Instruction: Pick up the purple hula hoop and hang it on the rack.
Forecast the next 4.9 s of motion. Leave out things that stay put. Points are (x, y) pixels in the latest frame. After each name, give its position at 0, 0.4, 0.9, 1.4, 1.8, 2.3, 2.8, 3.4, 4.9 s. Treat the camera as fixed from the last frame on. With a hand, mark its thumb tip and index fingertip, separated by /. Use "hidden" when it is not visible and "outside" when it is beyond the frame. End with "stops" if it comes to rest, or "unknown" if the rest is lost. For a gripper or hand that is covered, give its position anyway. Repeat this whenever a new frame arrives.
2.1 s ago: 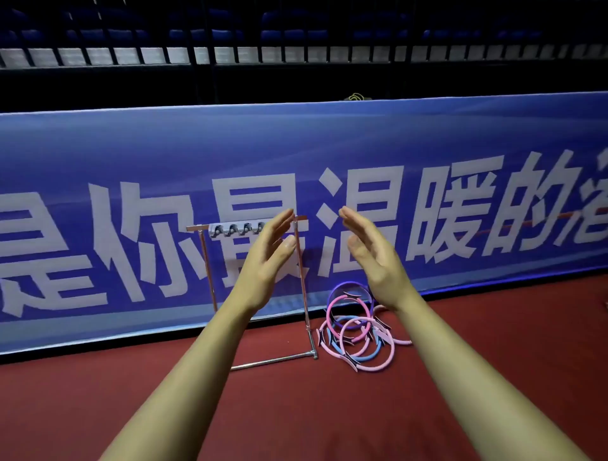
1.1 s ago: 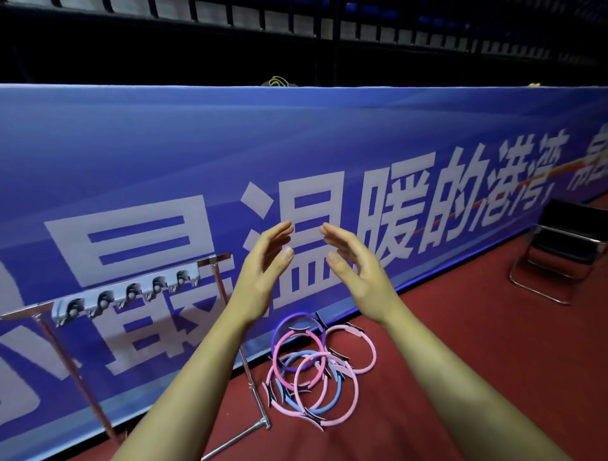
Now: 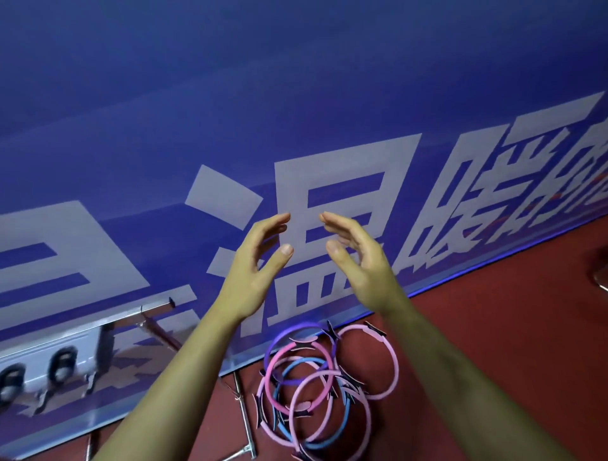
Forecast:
purple hoop: (299, 354) (299, 354) (299, 354) (299, 354) (300, 357) (305, 331) (304, 326) (306, 270) hidden
left hand: (292, 244)/(291, 214) (296, 277)/(296, 259) (292, 322)/(291, 308) (287, 334)/(286, 320) (289, 330)/(289, 318) (292, 318)/(293, 306) (295, 300)/(296, 286) (283, 226)/(280, 212) unknown
right hand: (328, 241)/(324, 215) (317, 273)/(316, 255) (306, 319)/(304, 308) (293, 339)/(294, 326) (293, 344)/(296, 340) (294, 326)/(298, 320) (295, 309)/(298, 304) (288, 237)/(293, 227) unknown

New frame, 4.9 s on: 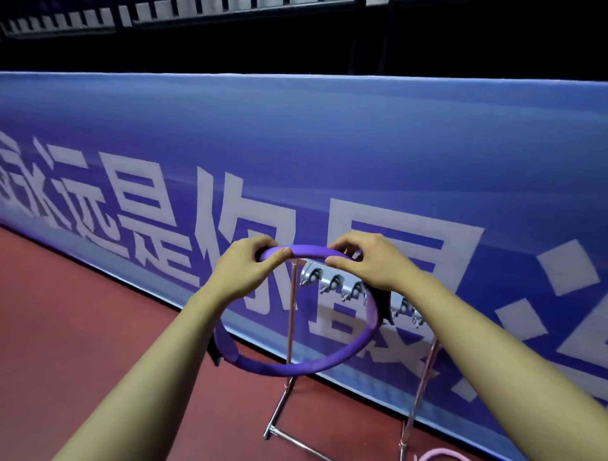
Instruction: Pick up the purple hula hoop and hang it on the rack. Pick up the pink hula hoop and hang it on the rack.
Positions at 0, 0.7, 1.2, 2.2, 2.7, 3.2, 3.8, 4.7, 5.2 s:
purple hoop: (298, 310) (278, 301) (283, 309) (296, 307) (335, 328) stops
left hand: (287, 247)/(276, 259) (289, 258)/(288, 254) (294, 274)/(293, 272) (298, 281)/(299, 274) (315, 260)/(319, 261) (384, 295)/(396, 293) (543, 429)/(575, 424) outside outside
right hand: (328, 259)/(328, 253) (291, 262)/(294, 262) (296, 276)/(301, 275) (303, 281)/(310, 281) (317, 270)/(319, 271) (383, 304)/(399, 306) outside outside outside

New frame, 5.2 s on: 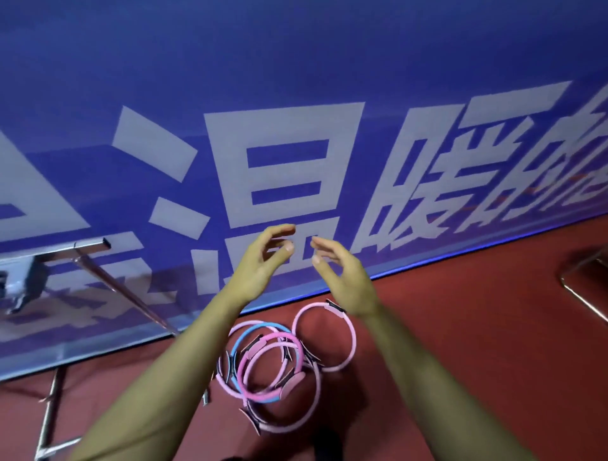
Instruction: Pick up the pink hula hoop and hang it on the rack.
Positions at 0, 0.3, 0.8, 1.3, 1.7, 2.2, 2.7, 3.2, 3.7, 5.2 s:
bright pink hoop: (270, 367) (270, 367) (270, 367) (270, 367) (273, 366) (271, 359) (269, 324) (247, 262) (195, 219) outside
left hand: (293, 244)/(296, 227) (276, 252)/(274, 238) (251, 294)/(250, 283) (246, 322)/(247, 313) (245, 331)/(246, 323) (245, 326)/(246, 318) (237, 295)/(237, 287) (212, 236)/(210, 225) (35, 199)/(55, 196) outside
right hand: (312, 256)/(311, 239) (297, 263)/(293, 250) (267, 308)/(264, 299) (271, 369)/(273, 366) (279, 395)/(280, 384) (267, 369)/(271, 367) (266, 324)/(269, 322) (249, 238)/(257, 246) (238, 119)/(256, 177) outside

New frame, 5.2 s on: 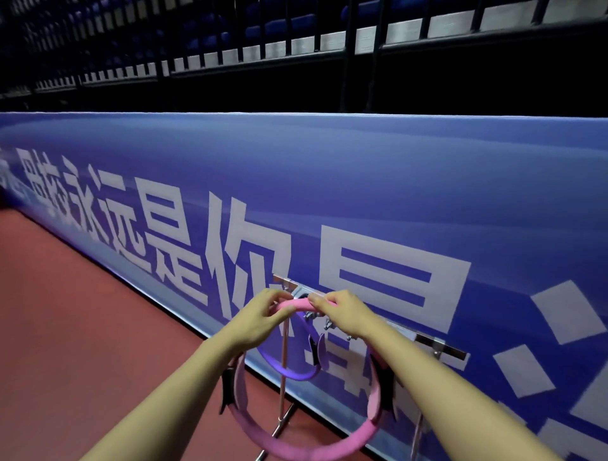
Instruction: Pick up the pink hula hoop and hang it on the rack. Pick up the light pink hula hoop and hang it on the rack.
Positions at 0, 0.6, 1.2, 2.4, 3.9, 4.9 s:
bright pink hoop: (307, 380) (288, 344) (280, 350) (290, 350) (301, 353) (301, 353)
left hand: (294, 305)/(294, 302) (297, 292)/(295, 292) (294, 314)/(292, 312) (305, 314)/(303, 310) outside outside
right hand: (309, 292)/(322, 317) (295, 283)/(302, 299) (300, 317)/(302, 314) (314, 313)/(314, 313) outside outside

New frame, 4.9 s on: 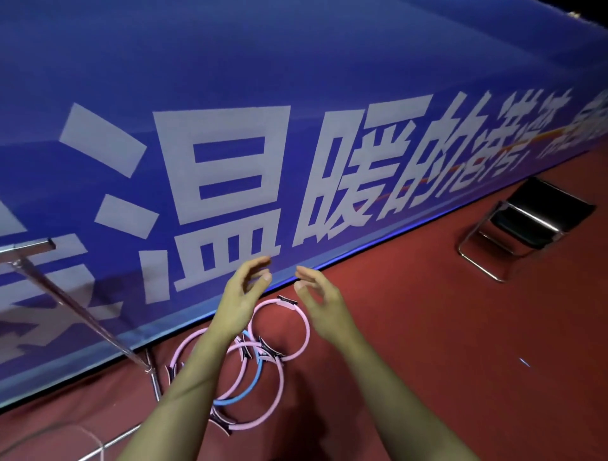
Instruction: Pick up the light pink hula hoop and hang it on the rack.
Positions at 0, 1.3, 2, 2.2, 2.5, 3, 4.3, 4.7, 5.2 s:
light pink hoop: (243, 385) (243, 385) (247, 382) (250, 380) (250, 364) (225, 285) outside outside outside
left hand: (270, 275)/(273, 259) (211, 283)/(207, 279) (214, 337)/(212, 332) (217, 332)/(215, 328) (217, 311)/(216, 308) (192, 235)/(189, 232) unknown
right hand: (295, 284)/(295, 270) (241, 307)/(238, 307) (234, 349)/(238, 348) (236, 350)/(240, 352) (229, 332)/(233, 334) (203, 238)/(210, 245) unknown

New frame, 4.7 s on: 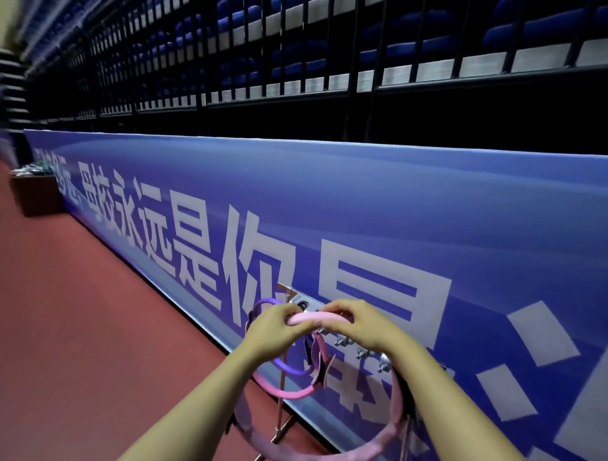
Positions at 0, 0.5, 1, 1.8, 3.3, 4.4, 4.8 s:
light pink hoop: (318, 390) (300, 362) (293, 361) (297, 363) (316, 372) stops
left hand: (321, 319)/(302, 328) (304, 312)/(301, 308) (294, 313)/(297, 311) (306, 321)/(305, 317) (320, 324)/(327, 324) outside outside
right hand: (321, 322)/(318, 314) (302, 308)/(301, 309) (301, 317)/(302, 317) (317, 330)/(318, 326) (331, 324)/(338, 323) outside outside

